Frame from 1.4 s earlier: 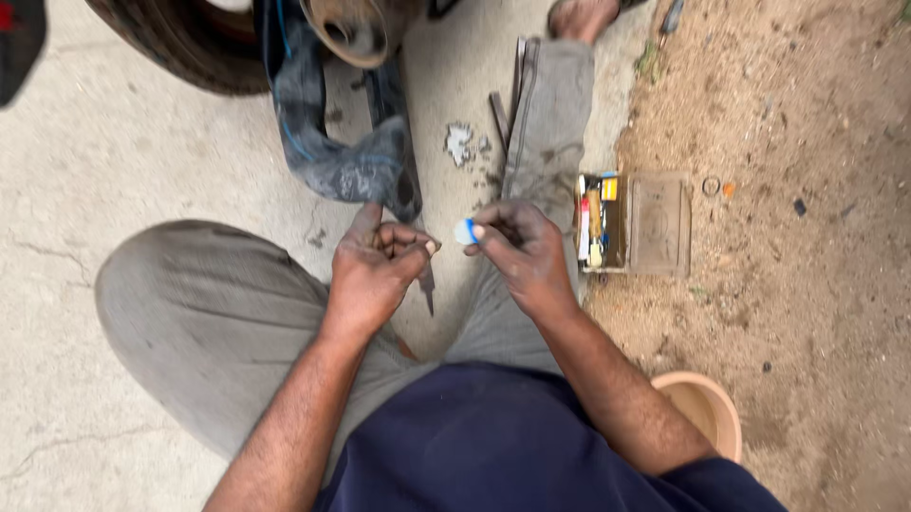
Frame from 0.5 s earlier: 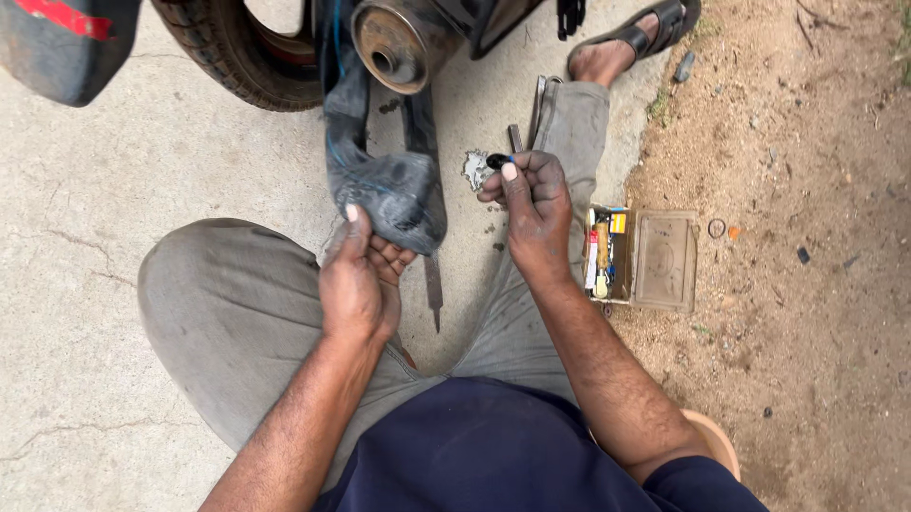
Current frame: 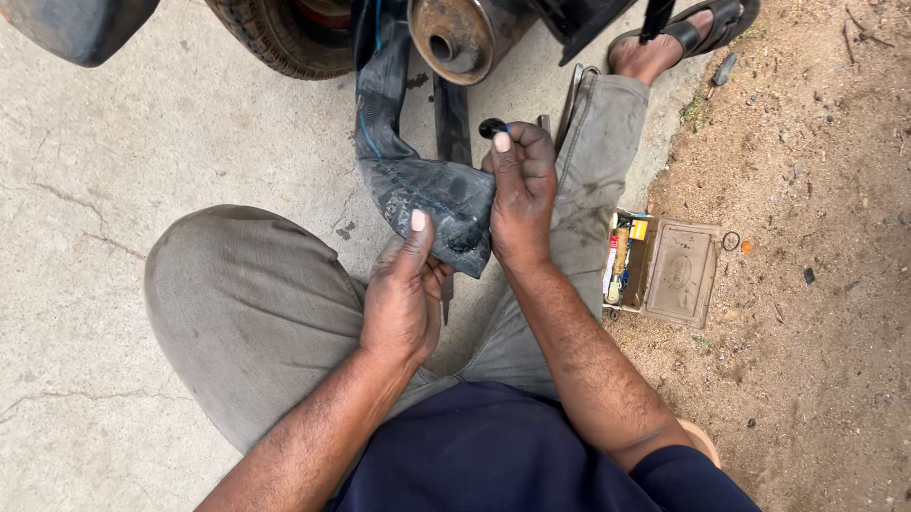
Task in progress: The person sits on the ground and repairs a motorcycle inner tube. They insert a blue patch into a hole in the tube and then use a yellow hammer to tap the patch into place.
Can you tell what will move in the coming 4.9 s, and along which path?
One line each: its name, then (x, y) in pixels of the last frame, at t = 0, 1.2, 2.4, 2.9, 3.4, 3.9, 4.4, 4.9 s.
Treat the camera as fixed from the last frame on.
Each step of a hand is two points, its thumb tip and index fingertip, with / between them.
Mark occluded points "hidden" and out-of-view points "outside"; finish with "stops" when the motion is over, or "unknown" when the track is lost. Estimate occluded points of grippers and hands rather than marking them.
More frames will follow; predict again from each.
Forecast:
black rubber inner tube: (420, 192) (338, 227) (351, 240) (375, 248) (389, 245) stops
round black tube patch: (490, 128) (416, 155) (461, 234) (447, 292) (446, 291) (445, 290) (441, 291) (451, 287)
blue plastic patch backing: (503, 129) (429, 157) (475, 234) (459, 287) (457, 286) (456, 286) (452, 287) (463, 284)
left hand: (419, 216)/(451, 226) (317, 253)/(366, 234) (333, 262)/(378, 256) (370, 273)/(412, 271) (389, 273)/(427, 278) (394, 276)/(432, 280) (391, 272)/(429, 277) (387, 272)/(428, 271)
right hand: (503, 139)/(501, 136) (423, 169)/(425, 164) (476, 241)/(475, 234) (466, 298)/(465, 290) (460, 297)/(462, 289) (459, 298)/(462, 291) (454, 299)/(457, 300) (465, 295)/(468, 293)

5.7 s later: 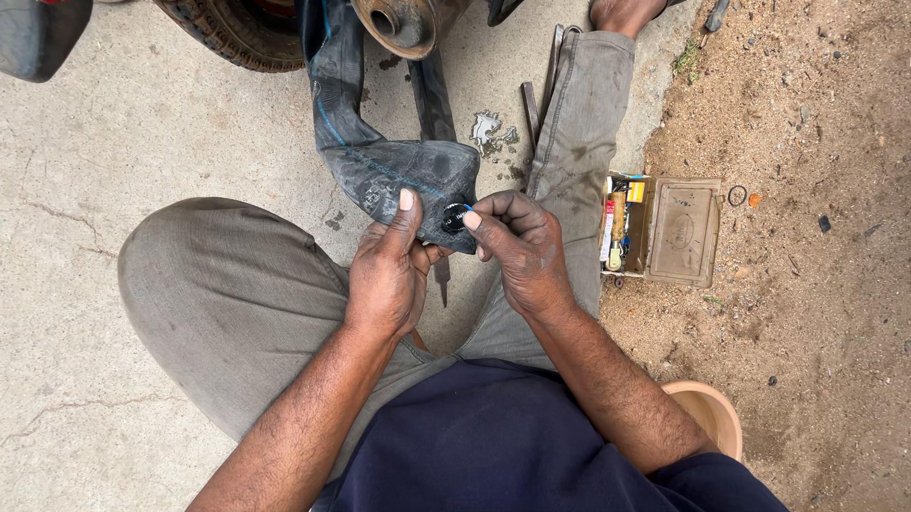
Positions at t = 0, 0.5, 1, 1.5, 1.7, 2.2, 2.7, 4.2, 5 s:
black rubber inner tube: (397, 171) (396, 172) (395, 171) (402, 169) (407, 165) (414, 159) (415, 161) (407, 152) (407, 140)
round black tube patch: (455, 215) (451, 216) (447, 215) (453, 214) (461, 206) (467, 205) (516, 189) (533, 181) (532, 123)
blue plastic patch backing: (467, 209) (463, 209) (457, 212) (463, 209) (472, 202) (478, 198) (530, 181) (538, 178) (539, 131)
left hand: (401, 194)/(442, 199) (422, 213)/(440, 212) (437, 224)/(439, 233) (438, 215)/(443, 212) (453, 217)/(454, 225) (415, 177)/(456, 194) (402, 173)/(445, 175) (381, 172)/(424, 175) (407, 163)/(422, 144)
right hand: (473, 221)/(474, 218) (467, 219)/(470, 219) (459, 222)/(463, 223) (465, 220)/(467, 219) (475, 214)/(475, 213) (483, 209)/(484, 208) (530, 191)/(527, 189) (546, 183)/(544, 187) (546, 132)/(545, 131)

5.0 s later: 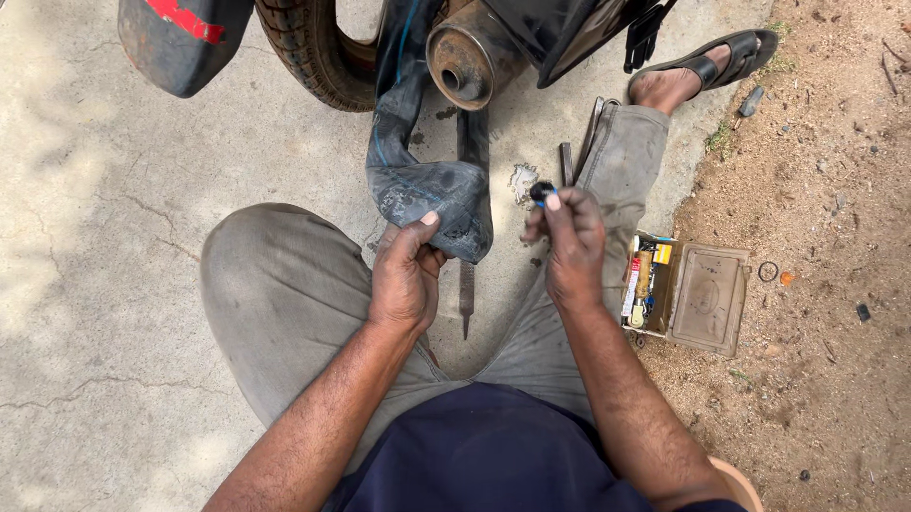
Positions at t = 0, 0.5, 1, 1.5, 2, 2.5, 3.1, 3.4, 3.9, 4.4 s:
black rubber inner tube: (428, 195) (407, 176) (380, 160) (396, 198) (408, 204) (404, 208) (397, 207) (382, 199) stops
round black tube patch: (541, 192) (482, 132) (464, 116) (465, 143) (469, 141) (465, 146) (466, 156) (459, 173) (474, 243) (438, 239)
blue plastic patch backing: (547, 199) (491, 137) (471, 125) (476, 147) (477, 148) (476, 152) (475, 162) (472, 174) (485, 245) (449, 237)
left hand: (425, 213)/(441, 199) (365, 174)/(415, 178) (349, 164)/(403, 163) (428, 271)/(420, 230) (434, 278)/(430, 244) (436, 285)/(439, 267) (422, 288)/(426, 257) (354, 221)/(396, 218) stops
right hand: (553, 201)/(552, 199) (490, 140)/(495, 142) (473, 123)/(480, 131) (474, 154)/(476, 155) (479, 150)/(479, 151) (476, 158)/(476, 157) (478, 170)/(476, 166) (469, 184)/(471, 182) (486, 253)/(491, 248) (454, 244)/(456, 242)

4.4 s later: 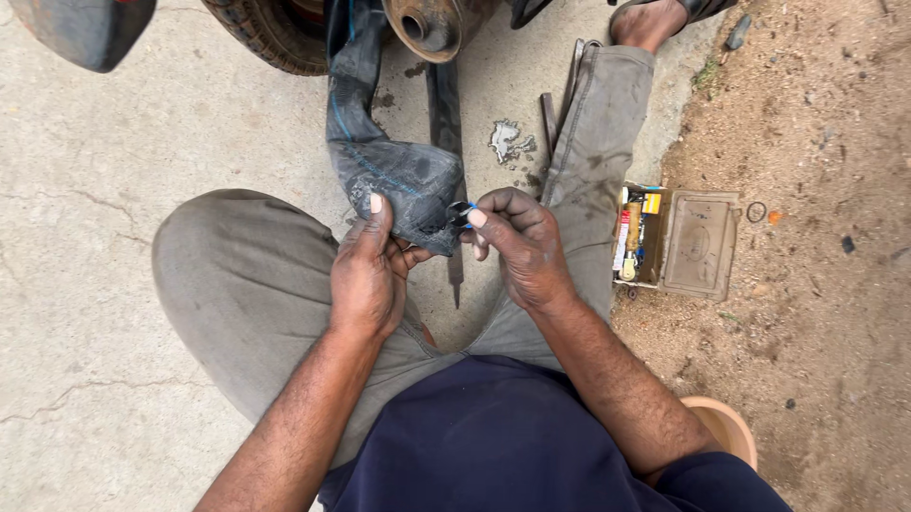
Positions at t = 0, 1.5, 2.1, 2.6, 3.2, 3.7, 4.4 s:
round black tube patch: (458, 212) (436, 213) (435, 215) (439, 211) (425, 213) (424, 220) (422, 221)
blue plastic patch backing: (470, 209) (452, 207) (448, 217) (454, 203) (437, 210) stops
left hand: (373, 198)/(416, 198) (381, 198)/(425, 200) (381, 196)/(426, 203) (382, 198)/(424, 198) (422, 221)/(423, 212) (412, 223)/(418, 222) (416, 225)/(421, 220)
right hand: (477, 216)/(477, 214) (451, 220)/(458, 220) (447, 226)/(457, 223) (453, 212)/(458, 212) (440, 223)/(442, 218) (438, 227)/(442, 225) (434, 229)/(438, 225)

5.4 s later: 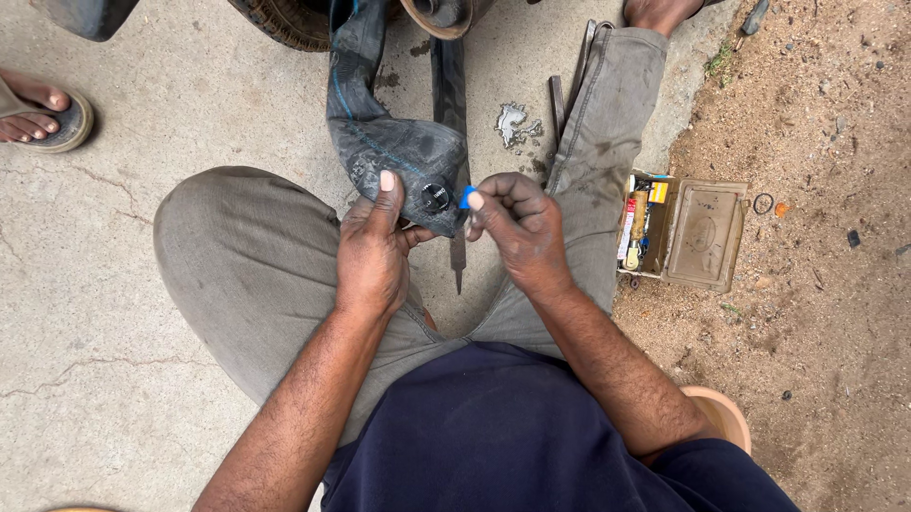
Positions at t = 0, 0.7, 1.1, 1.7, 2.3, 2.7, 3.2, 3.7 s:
black rubber inner tube: (394, 155) (396, 151) (398, 155) (403, 159) (409, 162) (399, 44) (429, 16) (446, 53)
round black tube patch: (434, 198) (427, 193) (437, 195) (437, 196) (425, 199) (434, 115) (453, 18) (450, 41)
blue plastic patch backing: (467, 198) (533, 95) stops
left hand: (382, 175)/(421, 186) (378, 178)/(416, 183) (379, 179)/(421, 185) (382, 187)/(422, 194) (405, 178)/(410, 166) (401, 32)/(384, 37) outside outside
right hand: (477, 201)/(476, 198) (584, 190)/(599, 150) (450, 206)/(487, 130) (433, 192)/(460, 136) (438, 165)/(446, 159) (457, 93)/(459, 91) outside (467, 4)/outside

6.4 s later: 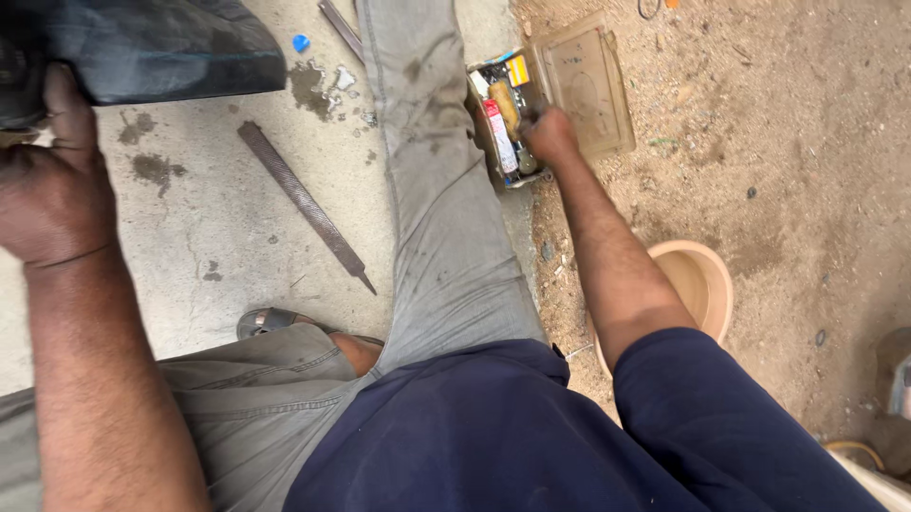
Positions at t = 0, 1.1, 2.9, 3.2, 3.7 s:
black rubber inner tube: hidden (93, 51) hidden (139, 75) (138, 75)
yellow-handled metal tool: (508, 114) (316, 130) (135, 173) (124, 179) (114, 164)
right hand: (515, 116)/(522, 105) (323, 187)/(321, 110) (103, 174)/(116, 144) (90, 174)/(105, 164) (81, 175)/(96, 163)

